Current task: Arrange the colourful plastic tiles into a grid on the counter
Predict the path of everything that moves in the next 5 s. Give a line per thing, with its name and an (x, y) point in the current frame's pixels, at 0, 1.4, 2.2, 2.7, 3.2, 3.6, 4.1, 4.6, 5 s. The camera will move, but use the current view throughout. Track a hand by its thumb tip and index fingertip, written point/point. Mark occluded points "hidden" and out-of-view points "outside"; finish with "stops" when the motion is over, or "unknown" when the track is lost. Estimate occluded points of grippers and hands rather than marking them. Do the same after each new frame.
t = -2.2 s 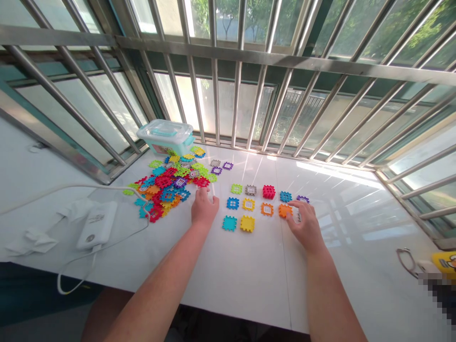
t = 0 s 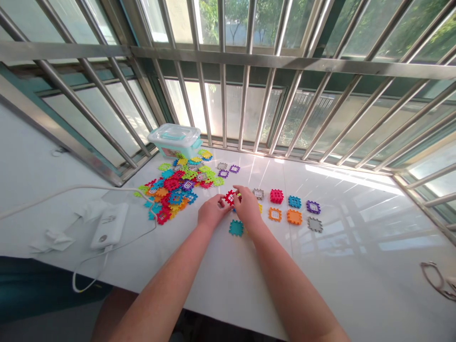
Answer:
red plastic tile: (230, 198) (278, 191) stops
right hand: (237, 196)/(233, 187) (274, 194)/(280, 188) (272, 196)/(282, 189) (273, 199)/(279, 190) (274, 199)/(279, 189) (274, 199)/(278, 188) (268, 191)/(276, 181) (226, 191)/(228, 185) (215, 186)/(220, 179)

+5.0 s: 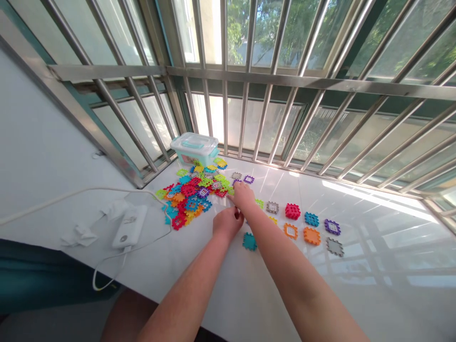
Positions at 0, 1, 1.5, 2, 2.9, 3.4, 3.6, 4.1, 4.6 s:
lime green plastic tile: (231, 192) (236, 200) (260, 191) (258, 202) stops
grey plastic tile: (217, 185) (217, 185) (217, 185) (217, 185) (217, 185) (216, 184) (219, 185) (227, 190) (252, 200)
right hand: (230, 195)/(234, 188) (237, 206)/(236, 195) (260, 196)/(263, 187) (258, 206)/(260, 196) (256, 204)/(258, 197) (217, 191)/(216, 183) (215, 189)/(214, 186) (225, 188)/(224, 188) (259, 205)/(255, 206)

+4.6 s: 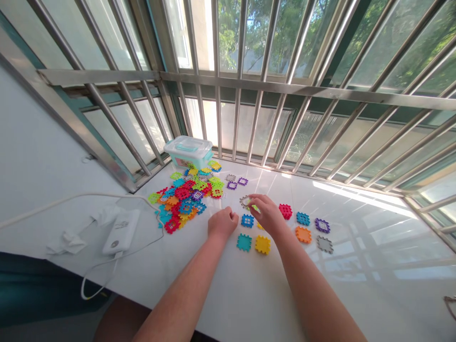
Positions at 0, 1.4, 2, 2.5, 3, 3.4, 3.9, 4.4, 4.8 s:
grey plastic tile: (246, 201) (226, 224) (264, 200) (267, 206) stops
right hand: (253, 207)/(249, 208) (231, 234)/(221, 230) (265, 205)/(263, 193) (267, 211)/(267, 199) stops

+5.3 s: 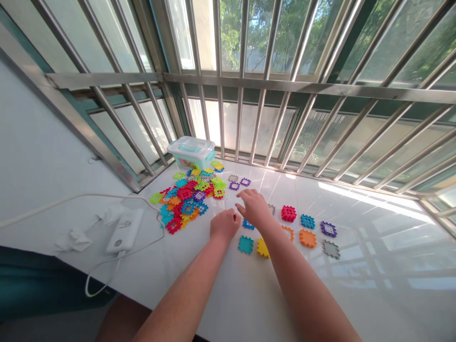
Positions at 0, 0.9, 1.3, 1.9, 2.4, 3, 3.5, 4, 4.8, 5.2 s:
lime green plastic tile: (219, 194) (219, 199) (220, 199) (248, 195) (256, 204) stops
small white window insert: hidden hidden hidden (219, 195) (219, 195) (219, 195) (219, 195) (219, 195) (250, 200) (293, 246)
right hand: (238, 204)/(238, 197) (220, 205)/(219, 194) (221, 206)/(218, 196) (246, 199)/(248, 190) (254, 209)/(255, 200) (253, 211)/(255, 200) (232, 199)/(232, 194) (223, 198)/(226, 196) (251, 204)/(252, 202) (294, 248)/(295, 250)

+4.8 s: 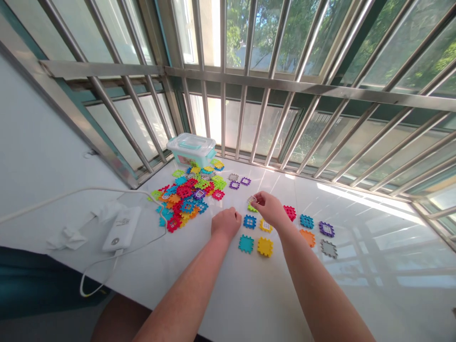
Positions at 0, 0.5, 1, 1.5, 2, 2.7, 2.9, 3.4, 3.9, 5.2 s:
small white window insert: (252, 199) (293, 246) (294, 249) (289, 253) stops
right hand: (252, 203)/(253, 201) (294, 248)/(294, 249) (298, 242)/(294, 244) (294, 247)/(293, 253) (289, 253)/(291, 260) (289, 252)/(282, 251) (288, 253)/(283, 246) (288, 259)/(283, 248) (289, 258)/(284, 247) (292, 258)/(287, 253)

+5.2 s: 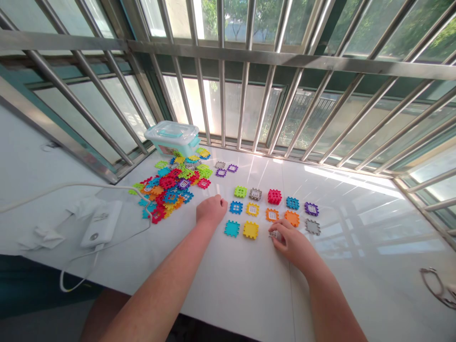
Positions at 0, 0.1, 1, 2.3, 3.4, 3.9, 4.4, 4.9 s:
blue plastic tile: (187, 197) (187, 197) (187, 197) (206, 204) (218, 211) (225, 208) (235, 205) (234, 213)
left hand: (221, 201)/(220, 204) (221, 200)/(220, 204) (221, 201)/(221, 203) (208, 211)/(201, 206) (218, 217)/(214, 208) (222, 215)/(223, 204) (231, 212)/(234, 201) (229, 221)/(229, 210)
right hand: (276, 238)/(271, 235) (276, 238)/(271, 235) (244, 260)/(250, 271) (245, 252)/(252, 265) stops

